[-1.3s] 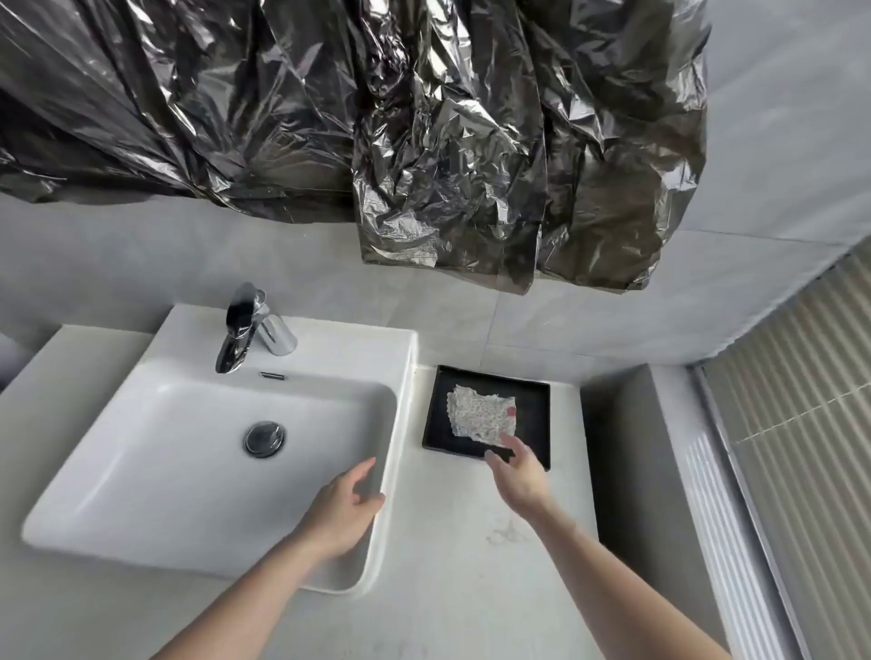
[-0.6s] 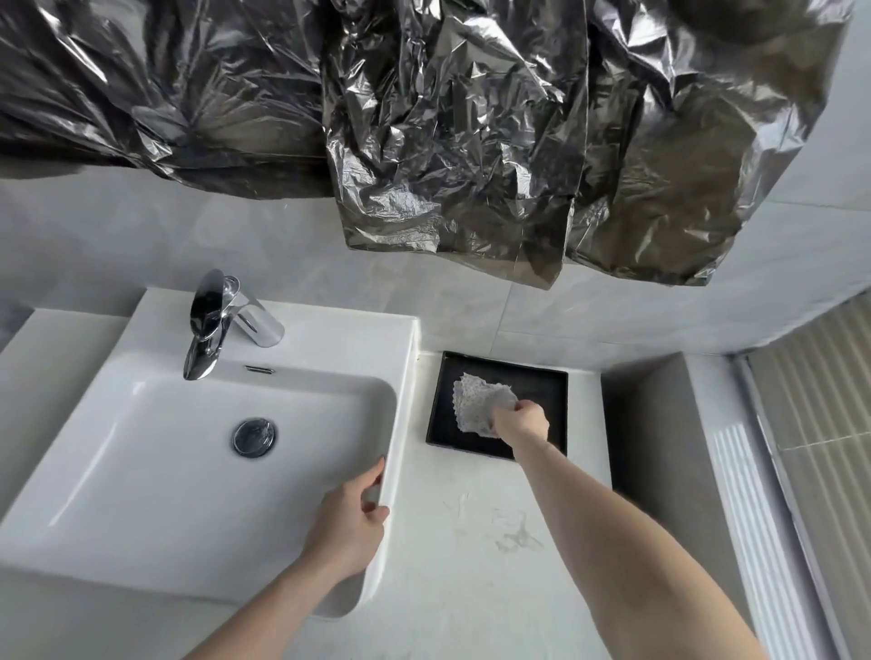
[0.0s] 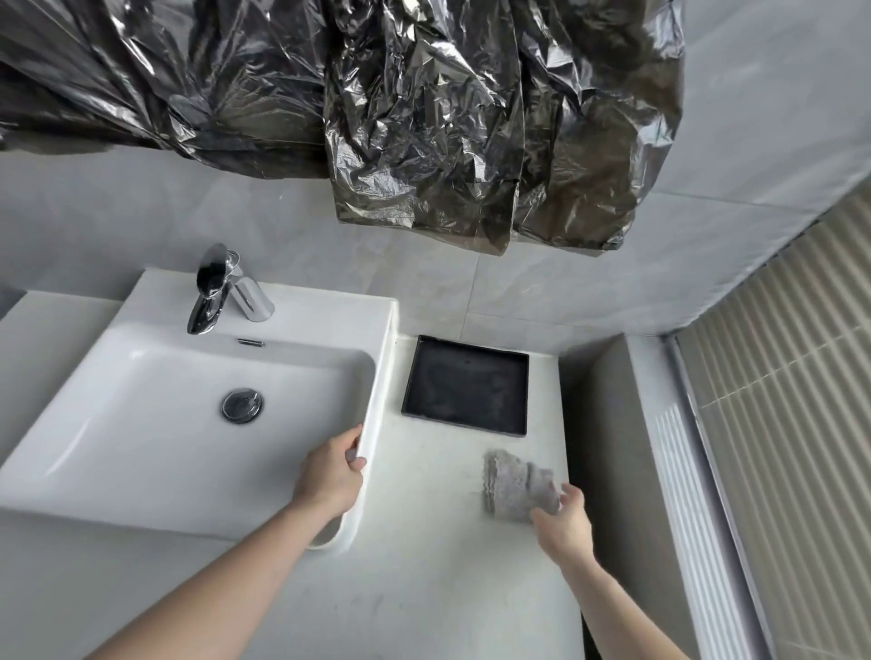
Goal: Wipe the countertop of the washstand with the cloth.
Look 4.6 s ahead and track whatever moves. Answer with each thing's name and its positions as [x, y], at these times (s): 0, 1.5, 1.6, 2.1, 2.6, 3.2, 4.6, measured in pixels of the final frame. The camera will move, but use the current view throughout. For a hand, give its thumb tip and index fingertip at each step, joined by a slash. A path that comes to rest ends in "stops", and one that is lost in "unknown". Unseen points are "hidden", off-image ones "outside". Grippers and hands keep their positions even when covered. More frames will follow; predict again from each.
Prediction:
small gray cleaning cloth: [519, 487] [515, 462] [468, 450] [454, 474] [450, 483] [508, 508] [393, 547]
left hand: [356, 460]/[365, 426] [270, 639]/[197, 560] stops
right hand: [538, 514]/[558, 493] [519, 482]/[514, 454] [477, 470]/[466, 442] [438, 494]/[444, 465] [423, 499]/[438, 466] [488, 523]/[503, 487] [365, 563]/[388, 519]

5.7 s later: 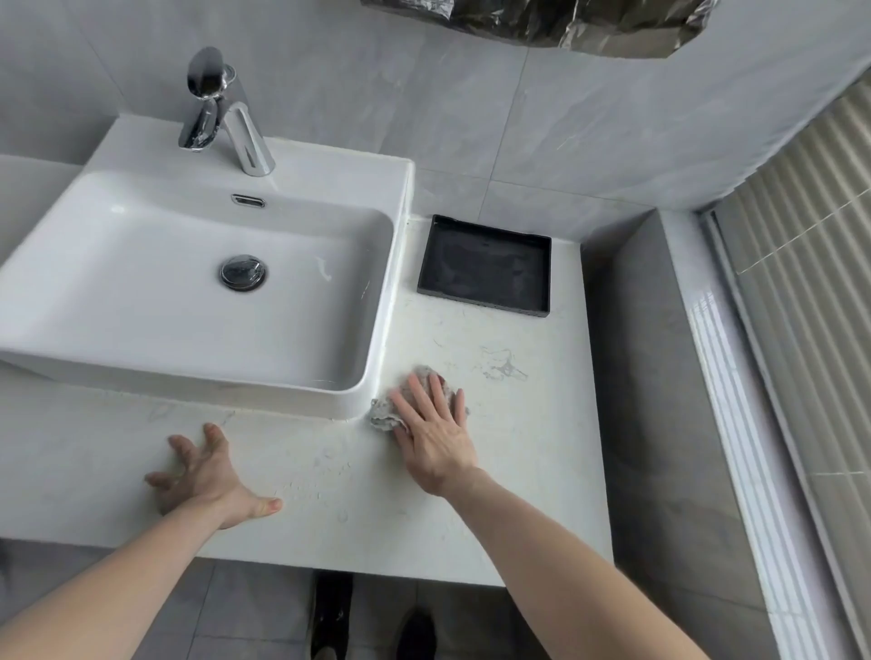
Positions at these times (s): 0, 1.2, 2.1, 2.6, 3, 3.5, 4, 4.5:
small gray cleaning cloth: [408, 401] [544, 449] [571, 478] [545, 510] [499, 519] [565, 488] [473, 545] [498, 472]
right hand: [403, 423]/[396, 389] [544, 478]/[547, 437] [559, 500]/[567, 457] [520, 540]/[532, 493] [487, 539]/[504, 486] [574, 508]/[568, 477] [464, 561]/[467, 510] [507, 491]/[506, 454]

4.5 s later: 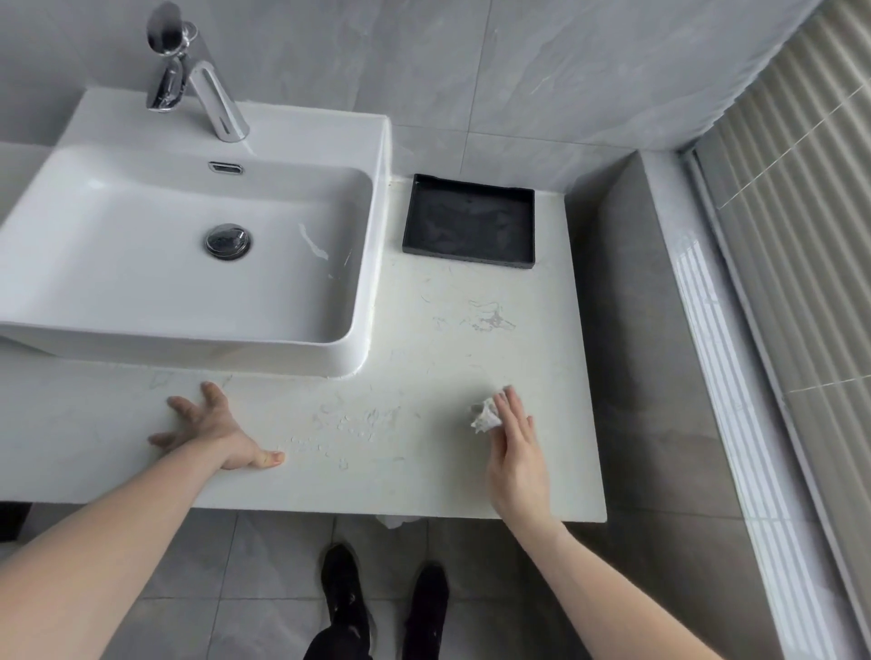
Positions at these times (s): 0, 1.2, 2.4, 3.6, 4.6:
small gray cleaning cloth: [490, 415] [365, 473] [291, 479] [307, 436] [346, 420]
left hand: [293, 456]/[200, 384] [289, 460]/[204, 377] [196, 464]/[148, 400] [163, 470]/[108, 394] [169, 466]/[103, 390]
right hand: [499, 432]/[497, 398] [365, 486]/[357, 442] [279, 499]/[294, 449] [325, 466]/[314, 412] [375, 449]/[347, 403]

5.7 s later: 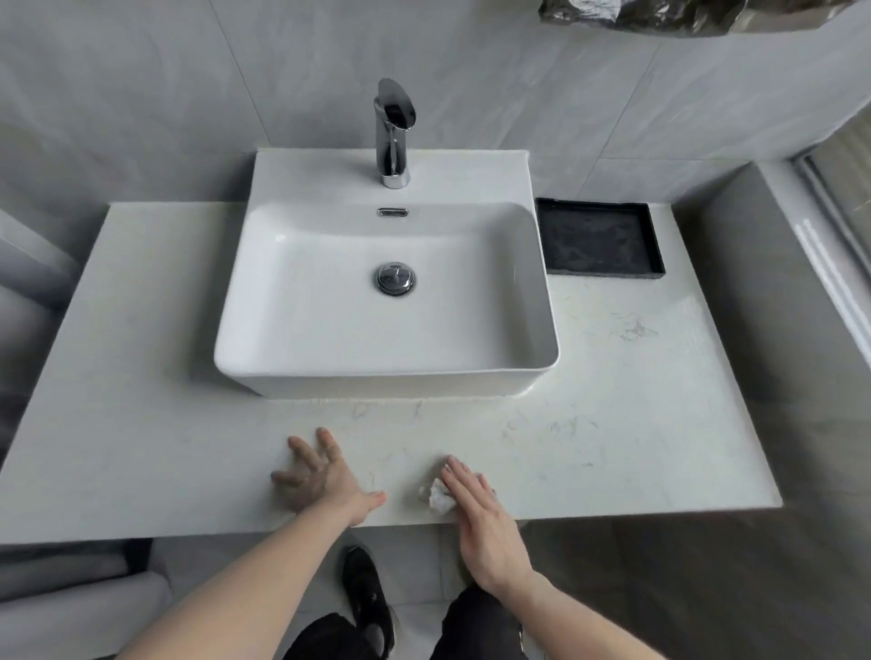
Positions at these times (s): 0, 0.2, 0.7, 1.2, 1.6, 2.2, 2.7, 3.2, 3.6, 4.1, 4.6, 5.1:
small gray cleaning cloth: [446, 493] [540, 435] [438, 477] [590, 426] [504, 462] [507, 456] [370, 469] [452, 461] [371, 460] [366, 437] [451, 409] [269, 434]
left hand: [389, 490]/[319, 426] [379, 497]/[320, 429] [349, 519]/[323, 427] [343, 522]/[325, 427] [344, 520]/[323, 430] [187, 506]/[167, 446] [153, 513]/[116, 446] stops
right hand: [470, 515]/[446, 467] [555, 457]/[552, 423] [454, 512]/[447, 453] [610, 465]/[601, 419] [499, 488]/[514, 448] [514, 491]/[518, 449] [367, 491]/[384, 454] [462, 491]/[468, 449] [371, 487]/[387, 445] [389, 462]/[363, 422] [432, 422]/[462, 404] [295, 472]/[282, 416]

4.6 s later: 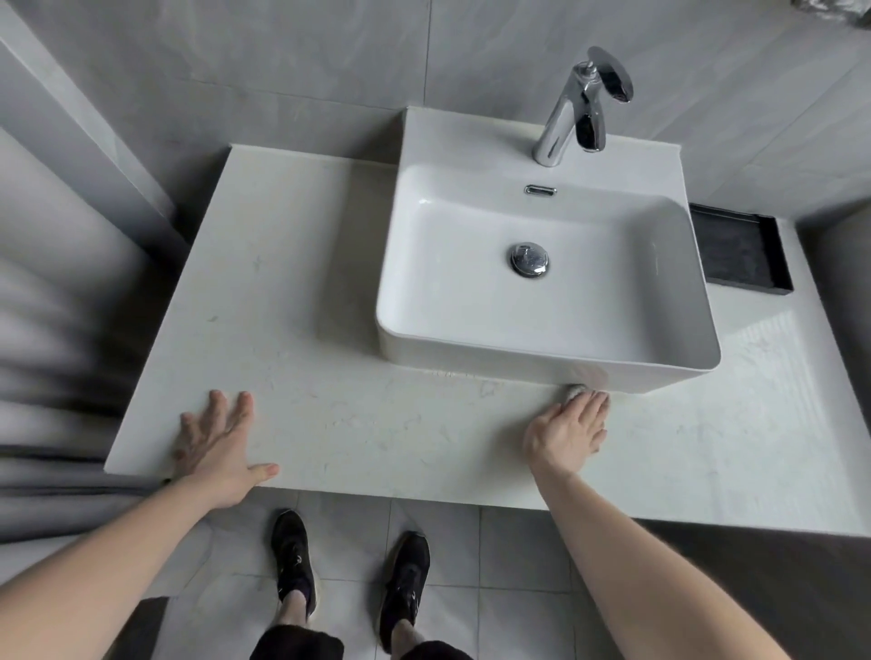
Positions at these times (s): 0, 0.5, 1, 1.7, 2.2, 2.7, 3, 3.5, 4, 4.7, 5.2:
small gray cleaning cloth: [578, 399] [402, 401] [589, 411] [360, 414] [502, 386] [396, 375] [473, 399] [323, 400] [448, 418] [199, 437] [434, 446]
left hand: [278, 464]/[244, 392] [278, 465]/[244, 392] [277, 465]/[243, 392] [278, 463]/[246, 392] [277, 461]/[243, 391] [278, 460]/[243, 391] [272, 465]/[243, 391] [213, 467]/[229, 405] [143, 435]/[132, 379] stops
right hand: [559, 409]/[588, 396] [428, 442]/[415, 383] [580, 434]/[599, 413] [388, 448]/[374, 391] [488, 407]/[514, 384] [382, 425]/[405, 367] [465, 443]/[467, 409] [323, 451]/[329, 390] [451, 466]/[456, 417] [220, 487]/[210, 423] [425, 475]/[449, 443]

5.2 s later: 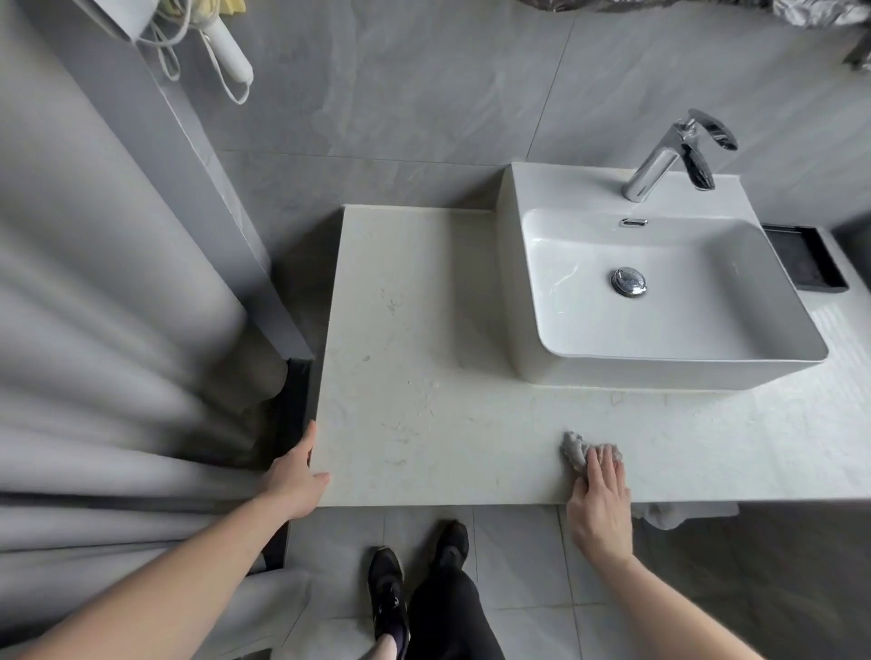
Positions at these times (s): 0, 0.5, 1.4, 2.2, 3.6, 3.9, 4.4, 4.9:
small gray cleaning cloth: [585, 453] [384, 469] [482, 440] [525, 436] [528, 418] [380, 409] [458, 399] [417, 376]
left hand: [324, 472]/[308, 418] [322, 477]/[307, 422] [300, 469]/[315, 432] [275, 440]/[302, 418] [326, 370]/[320, 370] [328, 369]/[329, 376] [327, 370]/[329, 371] [315, 378]/[330, 392]
right hand: [586, 479]/[597, 449] [414, 509]/[391, 451] [472, 467]/[488, 433] [527, 464]/[533, 433] [512, 449]/[527, 419] [377, 459]/[375, 406] [479, 427]/[474, 391] [419, 399]/[432, 367]

